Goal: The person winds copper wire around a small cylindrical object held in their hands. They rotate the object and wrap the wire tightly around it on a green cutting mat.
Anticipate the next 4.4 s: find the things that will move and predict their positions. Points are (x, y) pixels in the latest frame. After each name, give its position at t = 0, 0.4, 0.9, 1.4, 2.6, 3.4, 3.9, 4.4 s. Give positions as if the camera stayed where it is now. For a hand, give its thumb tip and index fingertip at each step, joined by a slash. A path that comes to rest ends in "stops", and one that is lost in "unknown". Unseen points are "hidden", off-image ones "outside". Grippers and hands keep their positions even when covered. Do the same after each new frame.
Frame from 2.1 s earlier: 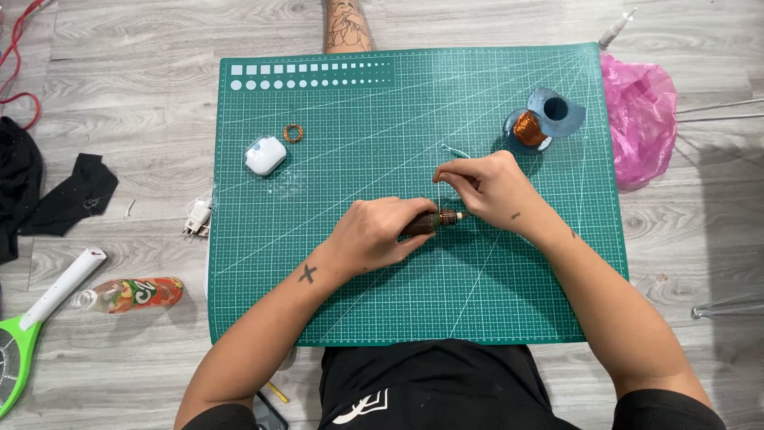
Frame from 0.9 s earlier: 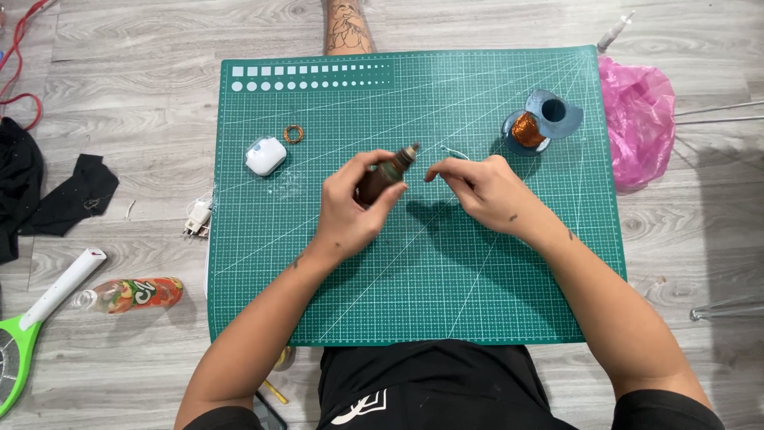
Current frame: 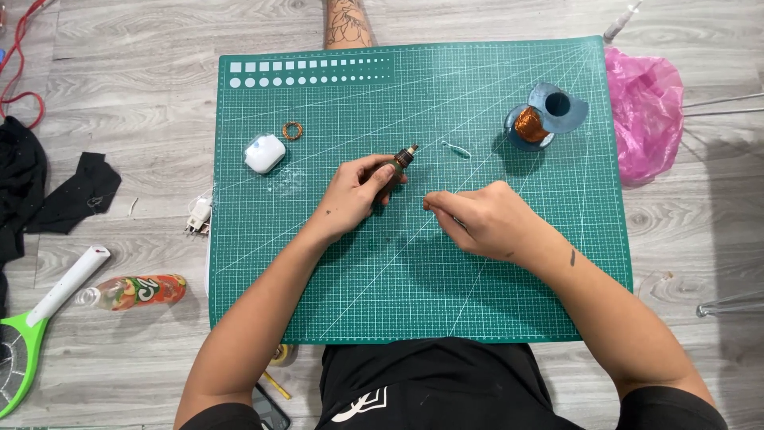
dark brown cylindrical motor rotor: (386, 176) (388, 184) (398, 211) (406, 230) (398, 226) (374, 182) (352, 158) (388, 185)
thin copper wire strand: (421, 193) (422, 198) (429, 208) (433, 206) (433, 194) (433, 172) (429, 182) (431, 202)
left hand: (392, 164)/(405, 159) (388, 164)/(407, 162) (401, 196)/(417, 197) (418, 238)/(425, 222) (406, 239)/(410, 217) (389, 192)/(397, 170) (353, 146)/(358, 136) (400, 196)/(400, 169)
right hand: (440, 203)/(426, 204) (443, 201)/(429, 205) (447, 201)/(424, 207) (453, 179)/(433, 186) (451, 166)/(440, 177) (459, 158)/(443, 166) (458, 181)/(442, 192) (454, 206)/(437, 217)

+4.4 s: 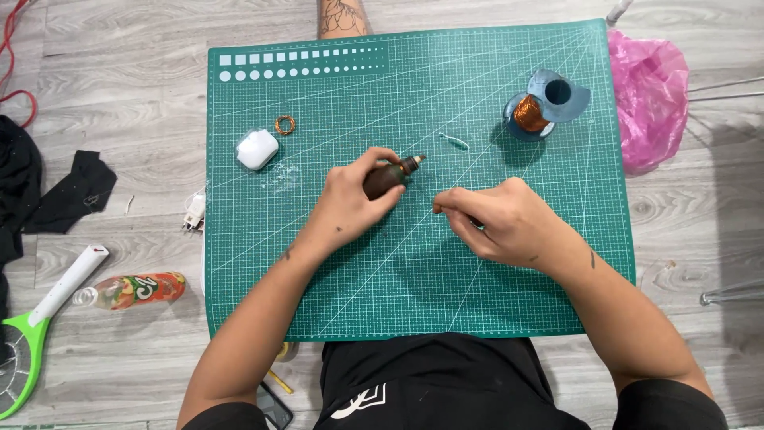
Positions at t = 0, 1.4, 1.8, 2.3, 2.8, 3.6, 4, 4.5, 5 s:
dark brown cylindrical motor rotor: (386, 178) (422, 224) (424, 226) (376, 179) (355, 142) (405, 197) (424, 218) (427, 228) (416, 214)
thin copper wire strand: (429, 197) (450, 179) (448, 182) (435, 165) (420, 169) (435, 194) (446, 184) (448, 177) (436, 189)
left hand: (397, 189)/(398, 161) (430, 234)/(437, 209) (431, 228)/(433, 214) (394, 186)/(391, 158) (362, 140)/(360, 122) (418, 207)/(424, 182) (427, 232)/(433, 204) (434, 236)/(439, 213) (424, 217)/(426, 201)
right hand: (453, 201)/(435, 212) (468, 142)/(450, 148) (464, 144)/(447, 147) (456, 154)/(439, 168) (448, 181)/(435, 187) (451, 186)/(433, 193) (463, 156)/(446, 160) (461, 138)/(449, 145) (448, 168)/(442, 177)

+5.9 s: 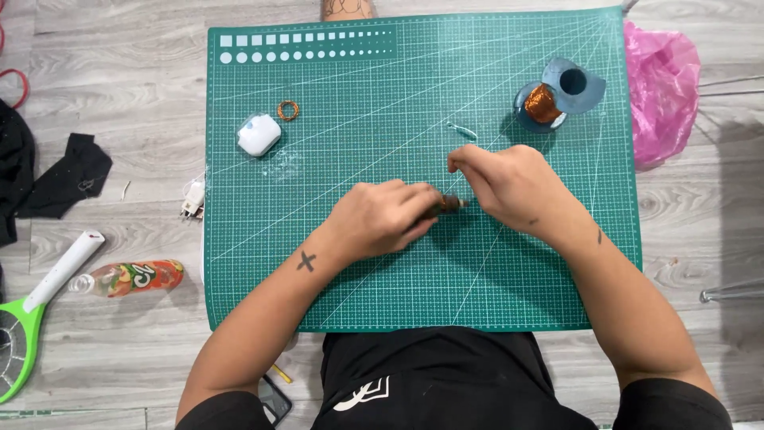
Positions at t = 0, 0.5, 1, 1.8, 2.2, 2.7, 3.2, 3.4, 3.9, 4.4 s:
dark brown cylindrical motor rotor: (429, 209) (404, 173) (393, 156) (424, 198) (427, 206) (405, 186) (396, 164) (400, 171) (421, 198) (424, 204)
thin copper wire strand: (449, 179) (431, 175) (426, 175) (442, 178) (445, 183) (432, 183) (425, 174) (427, 176) (437, 176) (443, 176)
left hand: (434, 217)/(438, 199) (419, 179)/(421, 155) (404, 159)/(405, 134) (428, 211)/(436, 180) (436, 215)/(444, 184) (423, 198)/(421, 159) (407, 170)/(404, 142) (410, 181)/(412, 151) (424, 208)/(429, 184) (436, 213)/(442, 200)
right hand: (465, 158)/(456, 165) (457, 175)/(438, 180) (452, 184)/(437, 188) (459, 165)/(450, 172) (457, 160)/(449, 173) (452, 181)/(436, 186) (457, 180)/(441, 190) (452, 176)/(441, 187) (449, 163)/(445, 167) (457, 153)/(446, 159)

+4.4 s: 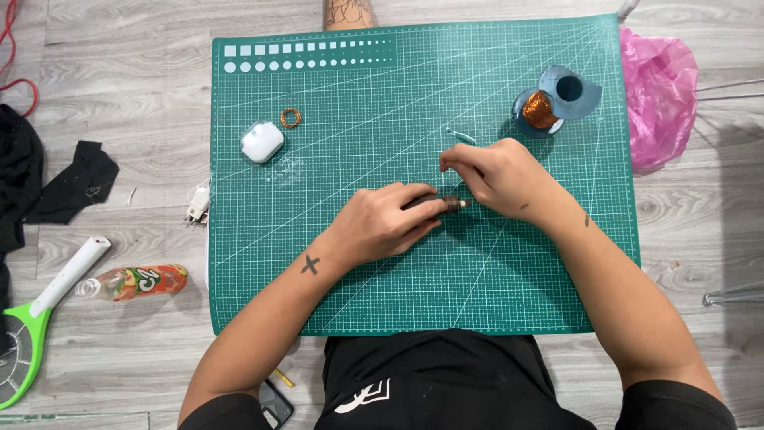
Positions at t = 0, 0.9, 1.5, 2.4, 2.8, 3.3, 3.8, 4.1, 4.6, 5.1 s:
dark brown cylindrical motor rotor: (424, 207) (395, 171) (399, 188) (405, 197) (404, 195) (405, 194) (407, 195) stops
thin copper wire strand: (442, 179) (432, 179) (424, 188) (425, 180) (424, 187) (427, 187) (422, 184) (425, 182) stops
left hand: (435, 215)/(442, 202) (406, 173)/(408, 155) (406, 170)/(419, 170) (409, 180)/(425, 188) (408, 177)/(426, 184) (408, 177)/(426, 182) (417, 182)/(428, 190) (420, 191)/(438, 181) (422, 198)/(436, 187) (419, 194)/(438, 189)
right hand: (455, 157)/(444, 163) (453, 180)/(444, 193) (439, 188)/(433, 199) (450, 172)/(430, 169) (437, 191)/(429, 183) (442, 177)/(435, 183) (433, 176)/(424, 183) (435, 172)/(429, 179) (441, 167)/(434, 165) (446, 173)/(437, 168)

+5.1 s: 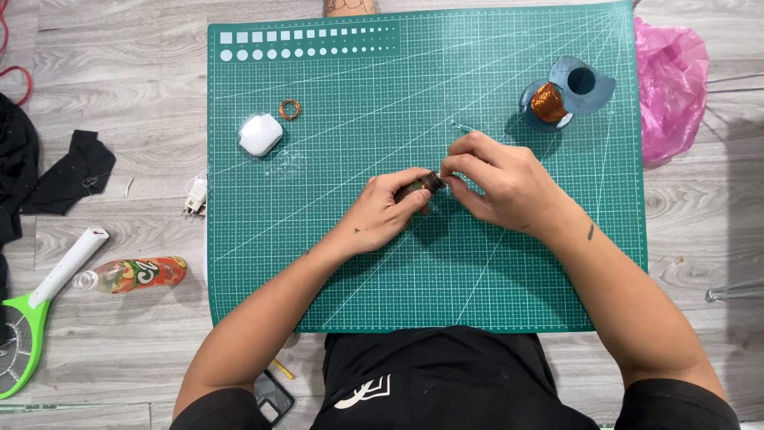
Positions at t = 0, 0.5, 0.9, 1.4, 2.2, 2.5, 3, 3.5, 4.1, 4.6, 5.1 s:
thin copper wire strand: (434, 180) (431, 182) (428, 182) stops
left hand: (423, 191)/(443, 186) (419, 190)/(439, 184) (418, 189)/(435, 186) (423, 195)/(433, 186) (433, 204)/(426, 214) (429, 198)/(430, 211) (424, 196)/(429, 208) (426, 195)/(428, 206) (427, 195)/(429, 203) (423, 200)/(425, 212) (424, 198)/(426, 217)
right hand: (451, 170)/(442, 165) (454, 173)/(445, 174) (445, 175)/(441, 176) (438, 175)/(428, 174) (430, 183)/(421, 179) (435, 181)/(426, 180) (451, 175)/(444, 174) (446, 186)/(442, 185) (436, 177)/(435, 182) (444, 169)/(437, 183) (446, 162)/(433, 173)

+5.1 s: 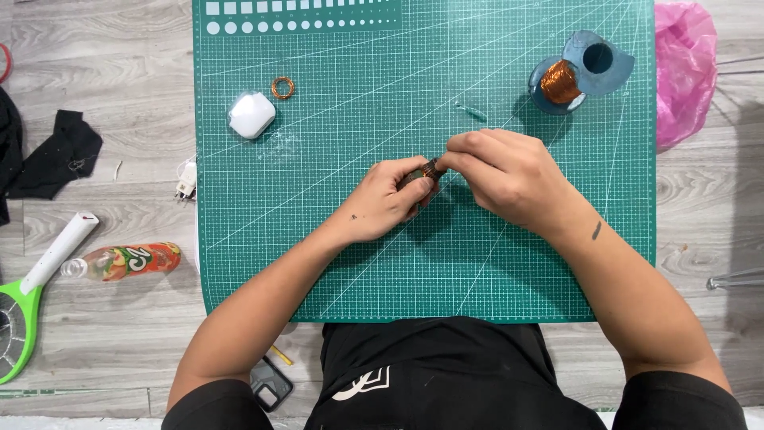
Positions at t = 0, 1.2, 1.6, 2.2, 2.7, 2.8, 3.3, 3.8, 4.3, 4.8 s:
left hand: (429, 181)/(431, 202) (426, 176)/(422, 199) (431, 171)/(423, 198) (426, 162)/(427, 188) (425, 158)/(431, 185) (424, 158)/(432, 183) (424, 150)/(432, 176) (423, 153)/(434, 173) (416, 152)/(440, 165) (418, 151)/(439, 169)
right hand: (456, 143)/(441, 154) (450, 152)/(440, 158) (451, 152)/(442, 155) (455, 156)/(443, 152) (456, 152)/(441, 145) (454, 150)/(441, 144) (449, 156)/(443, 149) (446, 155)/(441, 151) stops

